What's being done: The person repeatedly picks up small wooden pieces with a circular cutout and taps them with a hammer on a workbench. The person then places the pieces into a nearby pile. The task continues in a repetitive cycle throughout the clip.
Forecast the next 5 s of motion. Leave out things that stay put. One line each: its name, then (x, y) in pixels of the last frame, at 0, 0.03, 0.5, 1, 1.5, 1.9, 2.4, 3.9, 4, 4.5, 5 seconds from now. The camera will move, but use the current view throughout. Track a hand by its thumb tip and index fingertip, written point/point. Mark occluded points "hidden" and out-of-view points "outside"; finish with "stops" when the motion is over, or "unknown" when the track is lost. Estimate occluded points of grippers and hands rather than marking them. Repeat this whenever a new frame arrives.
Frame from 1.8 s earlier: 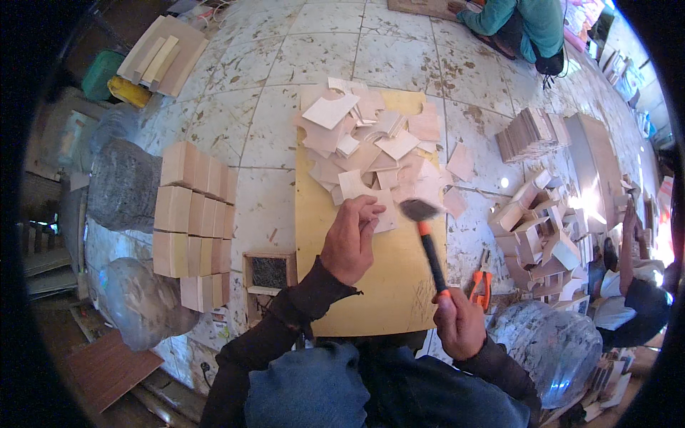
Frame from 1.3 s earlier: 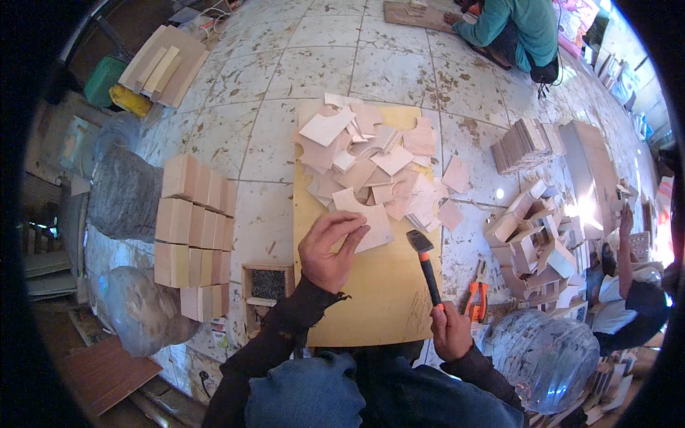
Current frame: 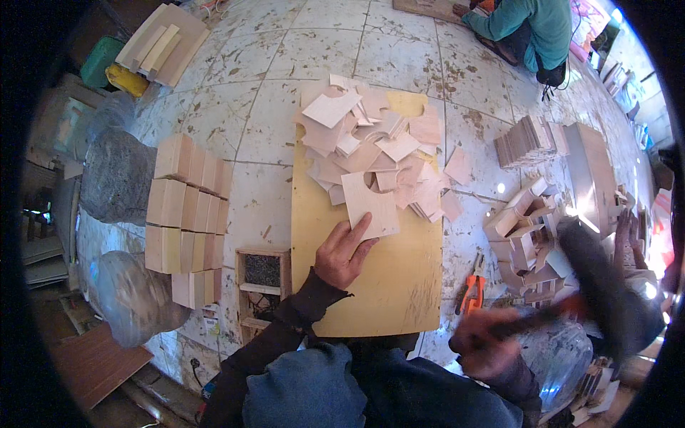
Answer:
hammer with orange and black handle: (562, 310) (484, 273) (408, 264) (414, 267) (374, 260) (455, 265) (456, 270) (421, 248) (442, 248) (499, 248) (409, 253)
left hand: (372, 243)/(368, 215) (371, 244)/(368, 214) (371, 242)/(370, 213) (345, 236)/(323, 200) (356, 247)/(341, 214) (271, 264)/(266, 256) (262, 267)/(259, 259) (383, 247)/(359, 191) (382, 249)/(360, 196) stops
right hand: (467, 324)/(461, 330) (451, 316)/(450, 322) (423, 311)/(428, 309) (428, 305)/(429, 313) (404, 303)/(412, 308) (450, 309)/(445, 318) (451, 312)/(445, 321) (439, 302)/(438, 310) (451, 310)/(446, 323) (457, 314)/(444, 316) (412, 300)/(416, 298)

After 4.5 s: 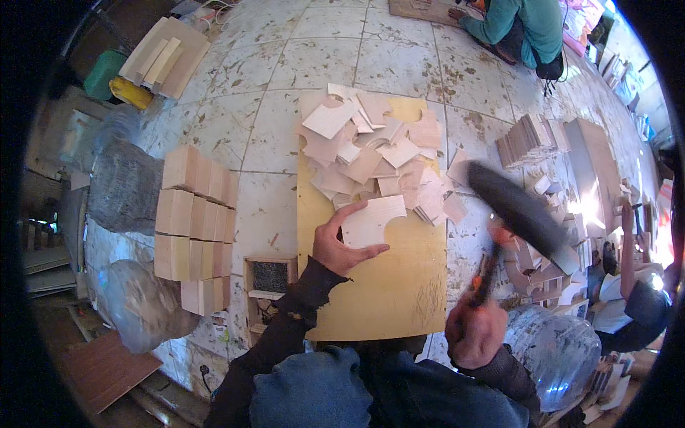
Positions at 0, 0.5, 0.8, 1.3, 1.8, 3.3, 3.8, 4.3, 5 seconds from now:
hammer with orange and black handle: (497, 246) (411, 255) (435, 267) (440, 279) (448, 301) stops
wooden box with cutout panel: (370, 220) (370, 222) (366, 223) (357, 243) (373, 225) (378, 225) stops
plywood panel with round cutout: (399, 152) (399, 152) (399, 152) (399, 152) (397, 154) (385, 214) stops
left hand: (385, 250)/(362, 203) (383, 249)/(362, 205) (374, 264)/(349, 207) (339, 274)/(361, 260) (358, 257)/(374, 244) (369, 255)/(372, 248) (289, 259)/(286, 255) (273, 279)/(271, 274) (268, 266)/(269, 260)
right hand: (460, 314)/(448, 317) (417, 302)/(422, 300) (434, 306)/(440, 306) (436, 287)/(449, 282) (405, 157)/(410, 143) (407, 257)/(397, 236) (400, 263)/(389, 237) stops

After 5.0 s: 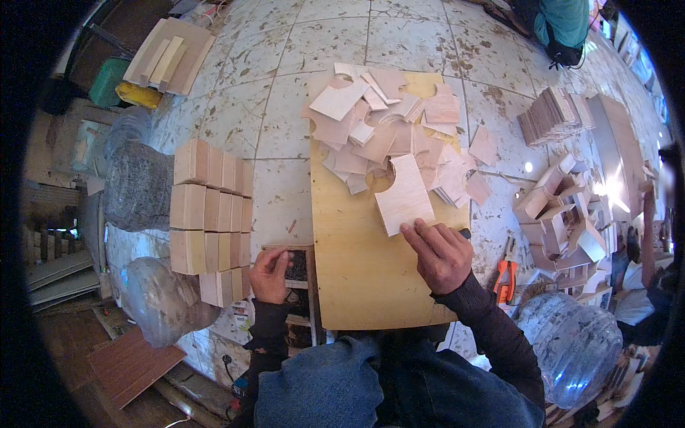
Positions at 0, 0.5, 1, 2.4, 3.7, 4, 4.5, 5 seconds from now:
hammer with orange and black handle: (470, 291) (470, 291) (470, 291) (454, 264) (461, 255) (450, 261) (475, 257) (543, 349)
left hand: (286, 254)/(286, 249) (383, 224)/(385, 212) (398, 229)/(405, 216) (405, 229)/(391, 209) (389, 217)/(386, 210) (396, 234)/(397, 226) (394, 235)/(391, 200) (396, 238)/(396, 201)
right hand: (423, 253)/(408, 222) (423, 252)/(406, 225) (419, 253)/(406, 224) (465, 306)/(464, 309) (458, 294)/(465, 297) (459, 302)/(465, 308) (473, 316)/(478, 326) (456, 331)/(465, 325)

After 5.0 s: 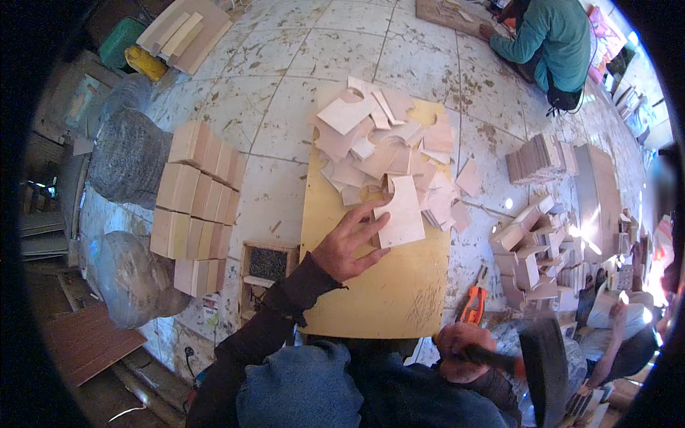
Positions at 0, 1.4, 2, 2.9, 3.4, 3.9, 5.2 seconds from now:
hammer with orange and black handle: (514, 364) (436, 285) (422, 272) (559, 332) (502, 345) (437, 275) (433, 283)
wooden box with cutout panel: (397, 219) (376, 229) (381, 229) (385, 232) (386, 232) (352, 254) (555, 273)
plywood panel with round cutout: (401, 214) (377, 225) (384, 225) (388, 227) (389, 227) (355, 244) hidden
left hand: (382, 251)/(388, 216) (268, 257)/(268, 250) (373, 232)/(378, 221) (384, 261)/(361, 213) (385, 259)/(362, 213) (358, 275)/(339, 230) (192, 277)/(173, 273)
right hand: (430, 344)/(438, 339) (436, 317)/(432, 329) (428, 312)/(429, 320) (473, 351)/(478, 357) (428, 321)/(433, 329) (425, 307)/(434, 305) (460, 243)/(472, 233)

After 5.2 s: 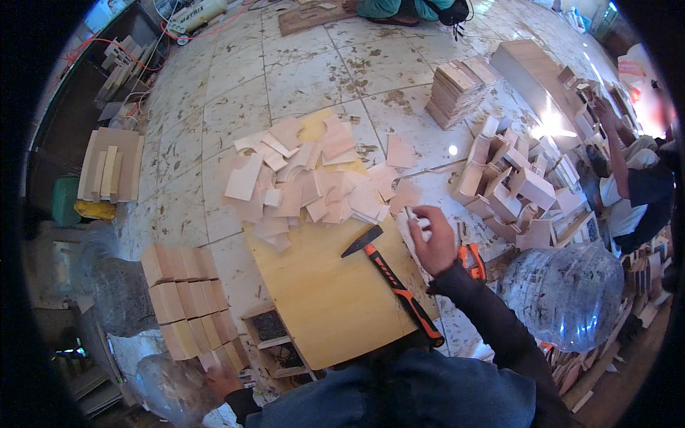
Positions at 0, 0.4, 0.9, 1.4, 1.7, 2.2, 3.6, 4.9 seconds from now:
open wooden box frame: (216, 362) (215, 365) (225, 354) (300, 253) (311, 258) (310, 255) (298, 256) hidden
plywood panel with round cutout: (366, 200) (361, 201) (386, 191) (373, 203) (366, 196) (320, 223) (299, 240) (298, 242)
left hand: (224, 365)/(208, 369) (224, 367)/(201, 371) (233, 367)/(200, 347) (317, 272)/(285, 241) (326, 279)/(292, 246) (322, 271)/(304, 255) (313, 270)/(307, 258) (271, 329)/(267, 325)
right hand: (411, 223)/(418, 206) (365, 189)/(372, 168) (408, 195)/(410, 180) (398, 215)/(398, 206) (388, 224)/(387, 217) (352, 256)/(348, 246) (343, 262)/(327, 250) (340, 272)/(320, 253)

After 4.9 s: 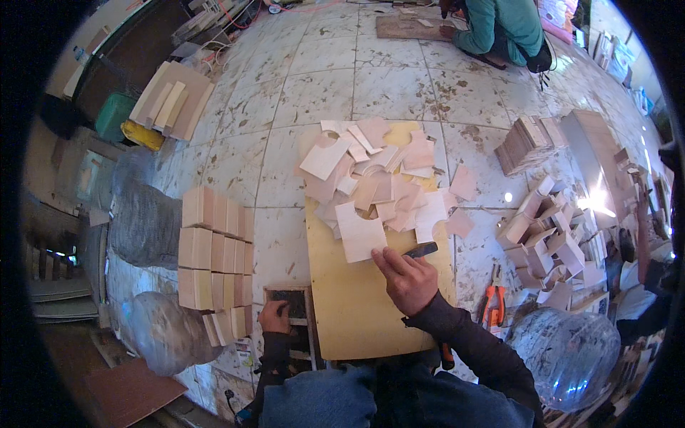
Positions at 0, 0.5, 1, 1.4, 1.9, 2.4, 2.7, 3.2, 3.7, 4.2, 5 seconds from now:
hammer with orange and black handle: (433, 291) (433, 291) (433, 291) (427, 286) (430, 271) (469, 305) (476, 310) (433, 280) (409, 285) (481, 282) (438, 283)
left hand: (287, 308)/(284, 303) (279, 290)/(278, 284) (377, 243)/(376, 236) (379, 250)/(379, 242) (382, 254)/(374, 240) (371, 251)/(359, 241) (368, 249)/(358, 241) (355, 249)/(354, 238) (373, 258)/(368, 245) (371, 267)/(362, 237) (362, 264)/(360, 238)
right hand: (389, 274)/(379, 250) (391, 275)/(377, 250) (394, 274)/(378, 251) (423, 296)/(436, 287) (448, 313)/(444, 315) (444, 322)/(445, 331) (441, 325)/(439, 323) (446, 318)/(448, 325) (431, 323)/(434, 327) (469, 334)/(462, 345) (440, 309)/(444, 311)

